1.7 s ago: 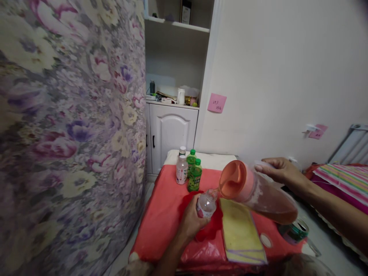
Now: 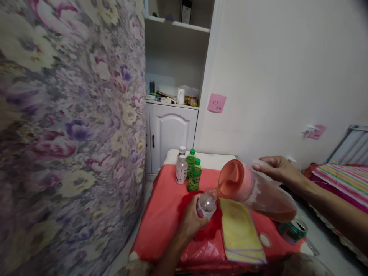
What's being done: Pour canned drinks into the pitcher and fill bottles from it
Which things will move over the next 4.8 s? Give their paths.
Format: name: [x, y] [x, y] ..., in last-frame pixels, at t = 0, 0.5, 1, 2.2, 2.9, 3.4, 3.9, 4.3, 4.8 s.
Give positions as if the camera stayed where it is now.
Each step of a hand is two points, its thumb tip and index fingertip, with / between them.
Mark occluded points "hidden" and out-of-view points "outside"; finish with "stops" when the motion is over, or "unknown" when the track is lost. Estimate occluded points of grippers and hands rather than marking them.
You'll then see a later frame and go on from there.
clear pitcher with orange lid: [256, 191] [249, 193] [240, 194] [248, 199] [246, 203] stops
clear plastic bottle with white label: [206, 205] [206, 204] [205, 204] [207, 200] [204, 197] [204, 198] [205, 201] [204, 204] [203, 206]
white bottle cap: [265, 241] [265, 241] [265, 241] [265, 241] [265, 241] [263, 236] [256, 246] [219, 208] [216, 192]
left hand: [209, 219]/[207, 198] [208, 220]/[206, 197] [208, 218]/[205, 195] [214, 207]/[204, 191] [209, 204]/[200, 189] [210, 206]/[201, 190] [210, 210]/[203, 192] [208, 212]/[202, 193] [206, 216]/[202, 193]
right hand: [253, 166]/[268, 176] [251, 170]/[263, 180] [255, 176]/[262, 188] [272, 196]/[271, 208] [275, 224]/[274, 213] [265, 242]/[262, 231] [256, 255]/[253, 241] [221, 216]/[216, 199] [216, 197]/[214, 183]

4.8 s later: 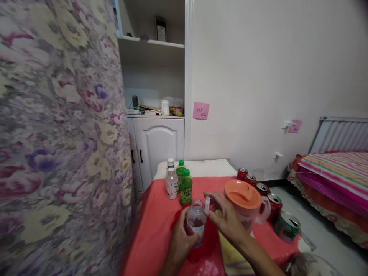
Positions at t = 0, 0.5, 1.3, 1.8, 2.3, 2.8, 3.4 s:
clear plastic bottle with white label: [196, 222] [197, 224] [197, 225] [198, 223] [198, 224] [197, 224] [205, 199]
white bottle cap: [207, 205] [200, 204] [199, 204] [200, 203] [200, 203] [199, 203] [210, 179]
left hand: [200, 234]/[194, 208] [201, 235]/[196, 208] [200, 236]/[196, 208] [201, 235]/[197, 208] [203, 234]/[198, 208] [201, 234]/[196, 207] [194, 219]/[185, 202]
right hand: [207, 211]/[204, 196] [203, 210]/[194, 202] [203, 208]/[196, 208] [202, 210]/[194, 199] [205, 210]/[195, 203] [202, 209]/[195, 202] [211, 188]/[205, 180]

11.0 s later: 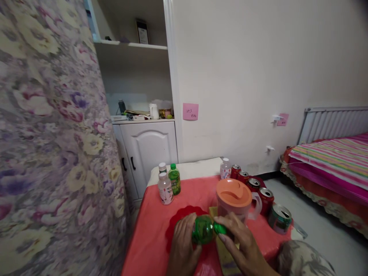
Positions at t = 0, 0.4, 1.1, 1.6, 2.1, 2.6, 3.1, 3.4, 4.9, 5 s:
green plastic bottle: [202, 230] [203, 230] [204, 231] [201, 229] [189, 219] [188, 218] [185, 218] [185, 218] [190, 218] [190, 220]
green bottle cap: [220, 228] [221, 227] [223, 229] [229, 229] [261, 239] [256, 232] [258, 238] stops
left hand: [199, 239]/[196, 218] [199, 240]/[197, 218] [200, 240]/[198, 218] [197, 239]/[195, 217] [197, 226]/[185, 210] [198, 224]/[186, 211] [194, 224]/[183, 211] [191, 223]/[182, 211] [197, 229]/[188, 210] [196, 230]/[189, 210]
right hand: [223, 235]/[215, 219] [222, 234]/[218, 221] [223, 236]/[220, 221] [231, 237]/[226, 224] [258, 241]/[256, 235] [257, 236]/[258, 236] [261, 236]/[259, 231] [265, 223]/[263, 215] [251, 192]/[254, 205] [250, 188]/[254, 202]

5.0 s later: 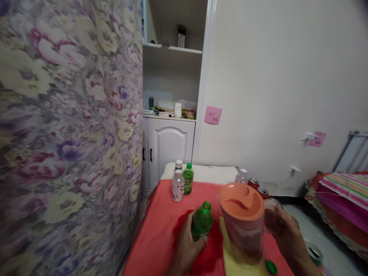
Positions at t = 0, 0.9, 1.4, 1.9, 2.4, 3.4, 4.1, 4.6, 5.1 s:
clear pitcher with orange lid: [244, 219] [250, 220] [252, 217] [252, 215] [251, 212] stops
green plastic bottle: [202, 222] [204, 225] [207, 227] stops
left hand: [208, 234]/[201, 212] [206, 245]/[205, 216] [208, 247]/[206, 218] stops
right hand: [275, 207]/[277, 223] [265, 189]/[275, 206] [261, 185]/[276, 200] [258, 182]/[274, 196] [256, 181]/[273, 194] [254, 181]/[271, 193] stops

